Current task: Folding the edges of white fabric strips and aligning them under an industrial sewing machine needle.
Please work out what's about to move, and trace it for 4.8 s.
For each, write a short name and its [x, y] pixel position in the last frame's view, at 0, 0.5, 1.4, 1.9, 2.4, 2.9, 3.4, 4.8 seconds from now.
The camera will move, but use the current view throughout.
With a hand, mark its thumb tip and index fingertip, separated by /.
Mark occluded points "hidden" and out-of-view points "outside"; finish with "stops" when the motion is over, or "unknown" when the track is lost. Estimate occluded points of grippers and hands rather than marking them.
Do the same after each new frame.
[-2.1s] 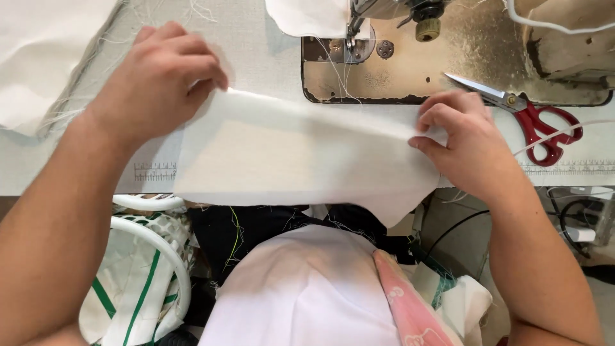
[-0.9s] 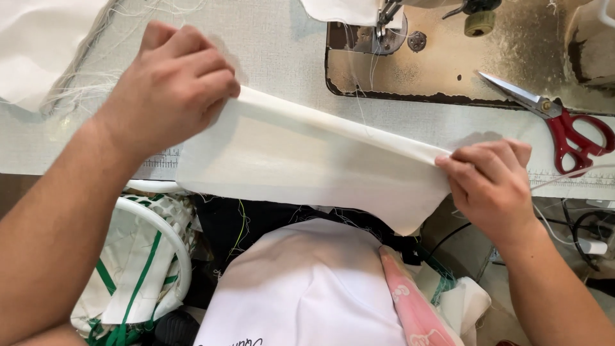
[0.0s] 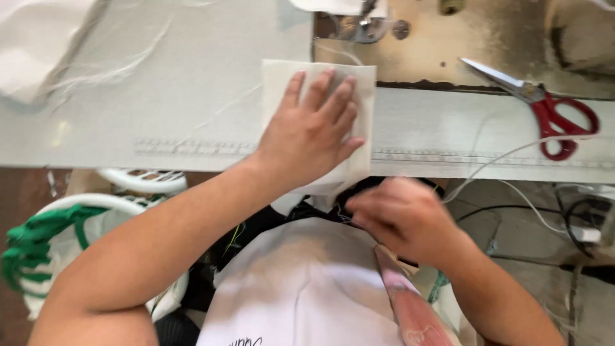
white fabric strip: [322, 130] [325, 112] [327, 91] [321, 131] [330, 112] [330, 89] [329, 91] [332, 65]
left hand: [368, 145]/[357, 103] [368, 115]/[368, 55] [361, 175]/[362, 141] [350, 226]/[342, 213] [370, 157]/[368, 112] [371, 112]/[368, 57] [358, 187]/[347, 136] [362, 158]/[365, 116]
right hand: [359, 213]/[351, 205] [363, 98]/[371, 49] [395, 103]/[411, 61] [365, 217]/[350, 206] [376, 210]/[362, 199] [379, 158]/[364, 148] [379, 187]/[370, 180] [364, 163]/[364, 135]

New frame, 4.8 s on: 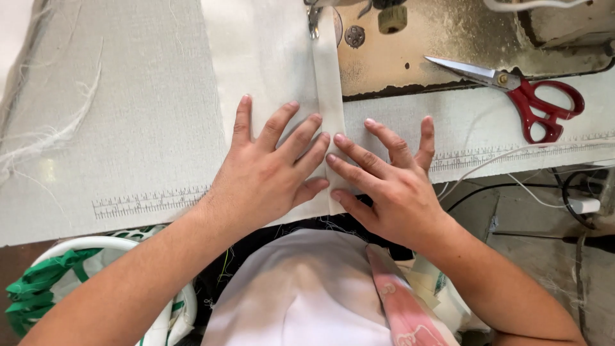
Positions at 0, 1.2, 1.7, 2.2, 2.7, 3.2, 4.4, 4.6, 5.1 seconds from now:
white fabric strip: [279, 91] [269, 28] outside [254, 2] stops
white fabric strip: hidden hidden hidden hidden [22, 116] [281, 160] [274, 163] [281, 165] [280, 160]
left hand: [331, 180]/[326, 136] [316, 125]/[300, 72] [311, 58]/outside outside [38, 82]/[51, 81] [223, 97]/[228, 37] [154, 85]/[157, 112] [171, 96]/[174, 71] [167, 92]/[167, 103]
right hand: [333, 187]/[328, 157] [355, 136]/[323, 122] [348, 86]/[315, 64] [374, 223]/[343, 207] [338, 206]/[317, 186] [369, 136]/[387, 86] [417, 120]/[404, 121] [398, 121]/[417, 118] [411, 120]/[417, 108]

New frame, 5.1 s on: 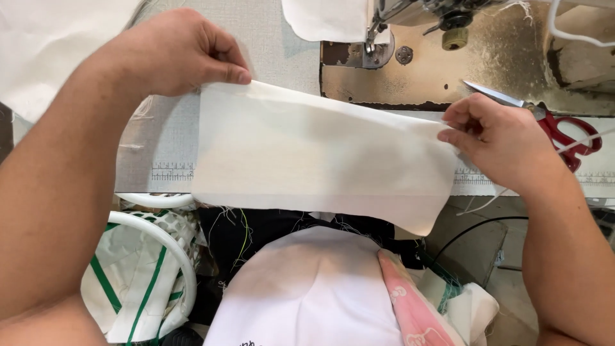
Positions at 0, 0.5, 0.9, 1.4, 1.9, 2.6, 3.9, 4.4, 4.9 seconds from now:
white fabric strip: [325, 154] [323, 154] [323, 150] [308, 162] [315, 149] [326, 129] [326, 155] [332, 149] [333, 126]
left hand: [246, 79]/[242, 88] [242, 78]/[251, 77] [233, 56]/[251, 60] [245, 71]/[245, 80] [365, 159]/[356, 106] [372, 132]/[369, 70] [353, 249]/[342, 245] [372, 193]/[366, 151] [376, 163]/[369, 120]
right hand: [445, 136]/[451, 127] [450, 138]/[444, 129] [448, 140]/[450, 133] [428, 197]/[416, 180] [347, 250]/[342, 237] [366, 110]/[373, 54] [373, 245]/[361, 244] [380, 263]/[366, 256] [393, 222]/[376, 216]

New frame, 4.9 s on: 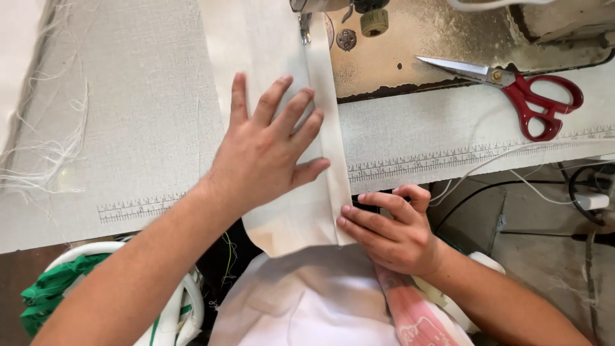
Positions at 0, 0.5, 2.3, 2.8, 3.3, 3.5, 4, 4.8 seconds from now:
white fabric strip: [281, 130] [266, 77] [242, 21] stops
white fabric strip: hidden hidden outside [130, 165] [219, 173] [241, 180] [256, 168] [259, 170]
pink patterned cloth: [413, 312] [413, 312] [397, 265] hidden hidden hidden [458, 323] [458, 323]
left hand: [332, 162]/[317, 117] [322, 180]/[308, 133] [12, 111]/outside [97, 72]/[121, 45] [188, 124]/[180, 71] [170, 91]/[221, 55] [174, 96]/[181, 88] [164, 102]/[154, 86]
right hand: [355, 226]/[339, 220] [341, 193]/[328, 175] [398, 299]/[360, 278] unknown

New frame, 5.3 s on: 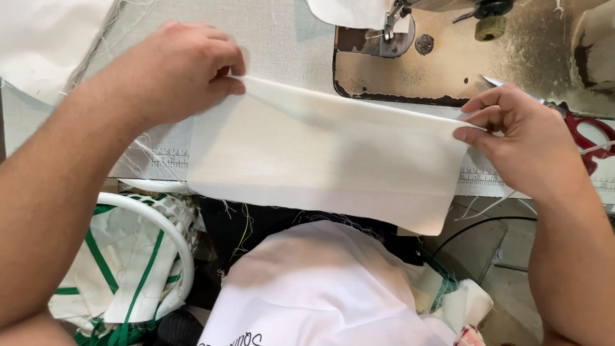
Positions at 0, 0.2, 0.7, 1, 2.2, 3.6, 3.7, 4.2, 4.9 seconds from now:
white fabric strip: [325, 154] [325, 151] [324, 147] [308, 158] [353, 119] [362, 168] [363, 162] [374, 110] [366, 92]
left hand: [240, 91]/[238, 77] [241, 83]/[235, 90] [231, 54]/[238, 67] [233, 53]/[226, 81] [379, 115]/[386, 54] [387, 173]/[380, 125] [385, 178]/[382, 126] [395, 150]/[387, 101] [379, 184]/[378, 129]
right hand: [458, 132]/[466, 118] [462, 129]/[463, 112] [460, 130]/[461, 125] [444, 185]/[431, 174] [377, 117]/[389, 49] [393, 233]/[376, 222] [393, 238]/[377, 225] [402, 218]/[383, 206] [399, 195]/[387, 188]

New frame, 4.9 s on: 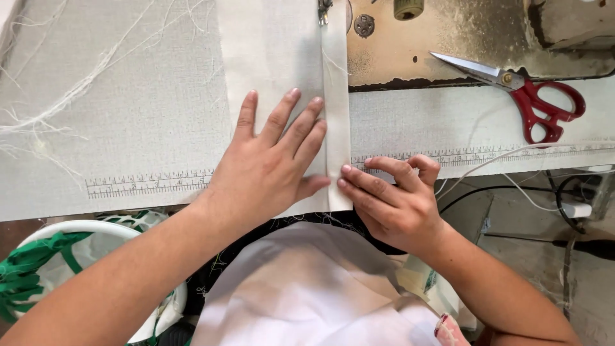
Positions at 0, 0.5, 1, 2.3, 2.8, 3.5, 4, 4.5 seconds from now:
white fabric strip: [286, 86] [284, 42] [280, 0] outside stops
white fabric strip: hidden hidden hidden outside [282, 150] [270, 158] [268, 152] [263, 172]
left hand: [333, 179]/[324, 120] [329, 159]/[318, 93] [324, 95]/[313, 18] outside [231, 129]/[234, 80] [163, 84]/[169, 103] [166, 80]/[177, 85] [161, 91]/[165, 113]
right hand: [352, 190]/[339, 183] [358, 171]/[335, 153] [357, 116]/[330, 101] [335, 194]/[312, 169] [380, 137]/[388, 101] [415, 146]/[401, 143] [418, 143]/[416, 129] [407, 160]/[407, 168]

